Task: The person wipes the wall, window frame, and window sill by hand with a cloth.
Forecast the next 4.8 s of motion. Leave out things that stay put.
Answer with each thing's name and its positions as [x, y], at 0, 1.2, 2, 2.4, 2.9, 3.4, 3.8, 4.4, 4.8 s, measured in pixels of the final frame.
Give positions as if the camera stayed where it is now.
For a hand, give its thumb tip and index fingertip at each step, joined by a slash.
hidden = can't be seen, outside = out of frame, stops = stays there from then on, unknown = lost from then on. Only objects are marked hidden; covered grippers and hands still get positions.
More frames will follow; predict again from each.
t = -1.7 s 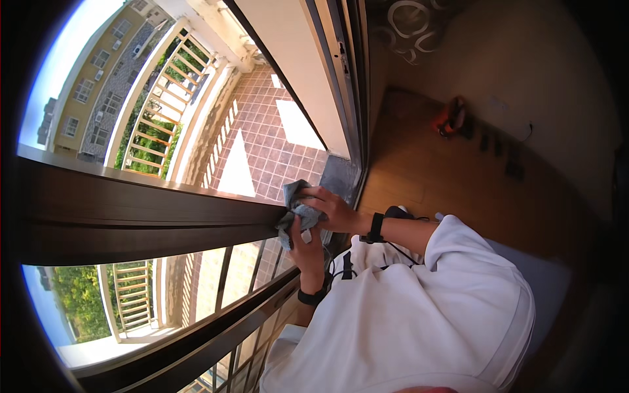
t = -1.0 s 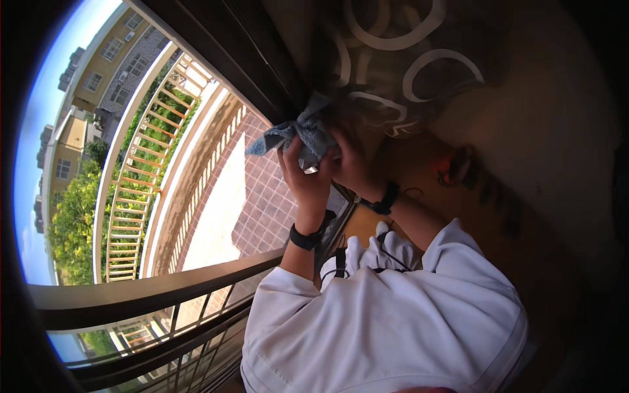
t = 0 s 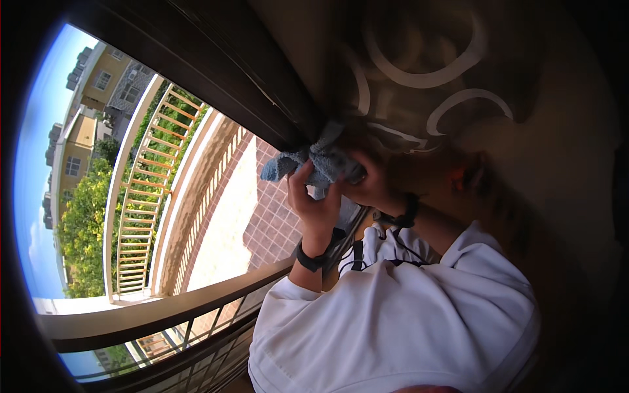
light blue cleaning cloth: [316, 163] [521, 142] [565, 36] [561, 29] [581, 71] hidden [586, 86] hidden [594, 93]
left hand: [336, 177]/[307, 163] [518, 144]/[512, 133] [563, 46]/[559, 26] unknown
right hand: [331, 182]/[334, 150] [524, 152]/[524, 129] [561, 47]/[563, 36] [558, 38]/[557, 31] [568, 74]/[574, 73] [568, 47]/[570, 41] [573, 86]/[581, 85] unknown

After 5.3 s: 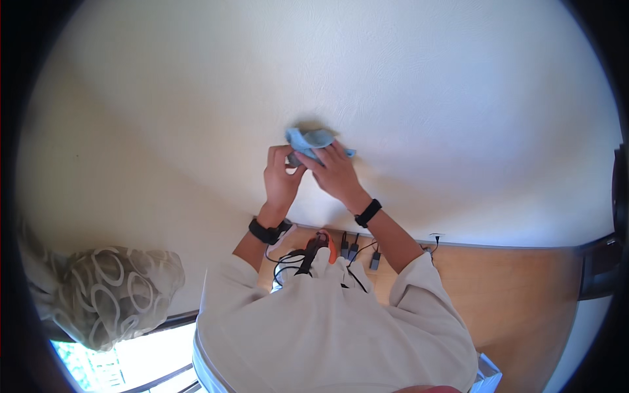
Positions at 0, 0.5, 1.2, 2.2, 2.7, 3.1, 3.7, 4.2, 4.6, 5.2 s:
light blue cleaning cloth: [312, 144] [369, 163] [237, 105] [124, 189] [162, 141] [111, 163] [155, 162] [154, 157] [129, 132] [181, 177]
left hand: [307, 163]/[297, 149] [350, 182]/[353, 160] [226, 133]/[213, 111] [147, 217]/[123, 219] [162, 183]/[144, 173] [132, 198]/[111, 196] [163, 185]/[150, 179] [167, 180]/[146, 170] [140, 160]/[117, 149] [187, 197]/[176, 186]
right hand: [316, 167]/[299, 154] [348, 180]/[359, 168] [228, 138]/[231, 112] [151, 214]/[123, 203] [176, 178]/[168, 152] [131, 193]/[109, 183] [169, 182]/[151, 168] [168, 176]/[148, 162] [142, 156]/[132, 136] [192, 199]/[186, 177]

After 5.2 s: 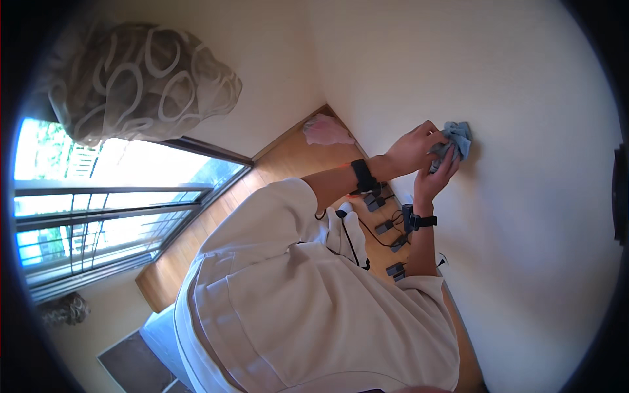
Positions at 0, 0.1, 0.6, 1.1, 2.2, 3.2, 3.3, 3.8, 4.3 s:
light blue cleaning cloth: [453, 142] [422, 132] [200, 151] [110, 132] [125, 133] [72, 190] [80, 188] [78, 190] [104, 173]
left hand: [435, 158]/[446, 143] [407, 151]/[414, 133] [200, 160]/[192, 145] [120, 145]/[106, 142] [125, 142]/[118, 135] [80, 196]/[70, 200] [88, 196]/[78, 198] [83, 194]/[74, 198] [98, 192]/[89, 190]
right hand: [427, 153]/[451, 146] [400, 147]/[422, 134] [211, 164]/[202, 138] [123, 145]/[107, 133] [135, 148]/[124, 128] [86, 201]/[74, 189] [92, 199]/[81, 186] [87, 194]/[76, 188] [129, 187]/[116, 181]

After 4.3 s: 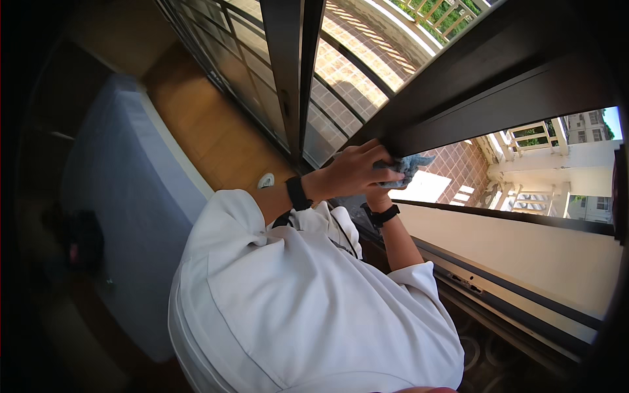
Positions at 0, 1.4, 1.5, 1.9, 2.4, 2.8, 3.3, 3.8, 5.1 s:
light blue cleaning cloth: [402, 170] [315, 118] [318, 107] [321, 94] [306, 128] [290, 87] [276, 38] [299, 115] outside
left hand: [386, 187]/[400, 179] [299, 122]/[307, 98] [299, 114]/[307, 85] [296, 105]/[304, 71] [292, 133]/[302, 111] [269, 117]/[273, 76] [267, 67]/[258, 34] [286, 127]/[293, 102] [193, 12]/outside
right hand: [356, 169]/[374, 157] [310, 131]/[343, 106] [315, 122]/[354, 96] [318, 107]/[366, 89] [302, 133]/[330, 123] [278, 101]/[298, 86] [261, 71]/[261, 34] [289, 128]/[307, 109] [199, 16]/outside

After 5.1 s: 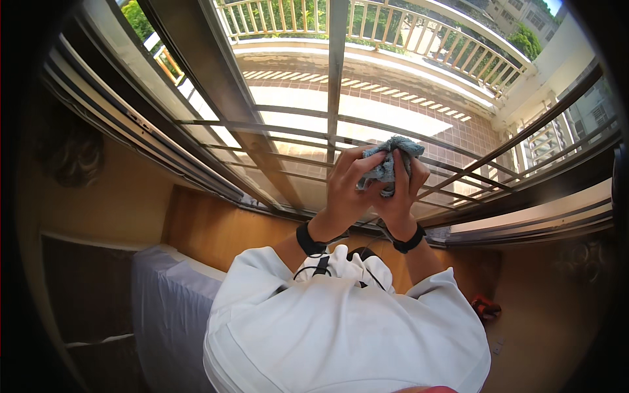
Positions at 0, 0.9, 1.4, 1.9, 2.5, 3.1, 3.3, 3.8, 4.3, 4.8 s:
light blue cleaning cloth: [390, 162] [429, 179] [470, 212] [489, 207] [371, 185] [189, 136] [196, 154] [184, 139] [193, 150] [205, 160]
left hand: [382, 180]/[381, 156] [423, 196]/[427, 175] [461, 221]/[474, 206] [476, 221]/[493, 206] [361, 204]/[367, 185] [192, 154]/[177, 138] [196, 164]/[187, 149] [182, 138]/[188, 128] [189, 146]/[194, 139] [201, 155]/[206, 149]
right hand: [371, 178]/[392, 153] [411, 194]/[433, 174] [451, 216]/[472, 205] [467, 209]/[491, 205] [351, 190]/[375, 181] [195, 153]/[181, 135] [202, 168]/[188, 151] [183, 162]/[172, 140] [194, 173]/[187, 151] [208, 180]/[200, 161]

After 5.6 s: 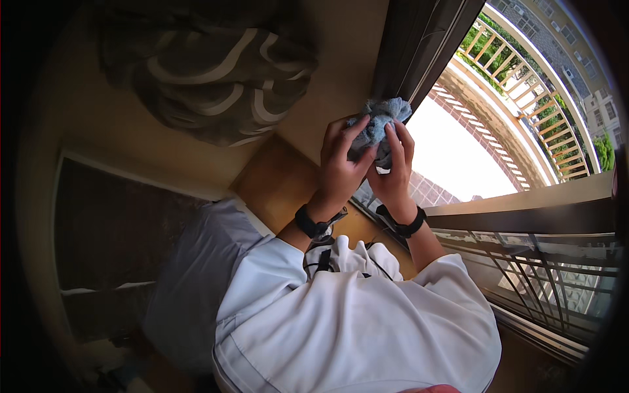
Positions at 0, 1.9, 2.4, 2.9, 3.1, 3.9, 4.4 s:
light blue cleaning cloth: [377, 128] [211, 137] [131, 111] [129, 99] [150, 77] [122, 114] [177, 62]
left hand: [376, 150]/[370, 123] [214, 145]/[212, 135] [139, 124]/[126, 118] [134, 111]/[123, 103] [151, 97]/[141, 84] [127, 125]/[117, 119] [172, 83]/[165, 67]
right hand: [373, 158]/[389, 130] [222, 152]/[216, 132] [145, 121]/[128, 109] [138, 107]/[126, 99] [151, 96]/[151, 78] [130, 121]/[118, 116] [177, 82]/[182, 63]

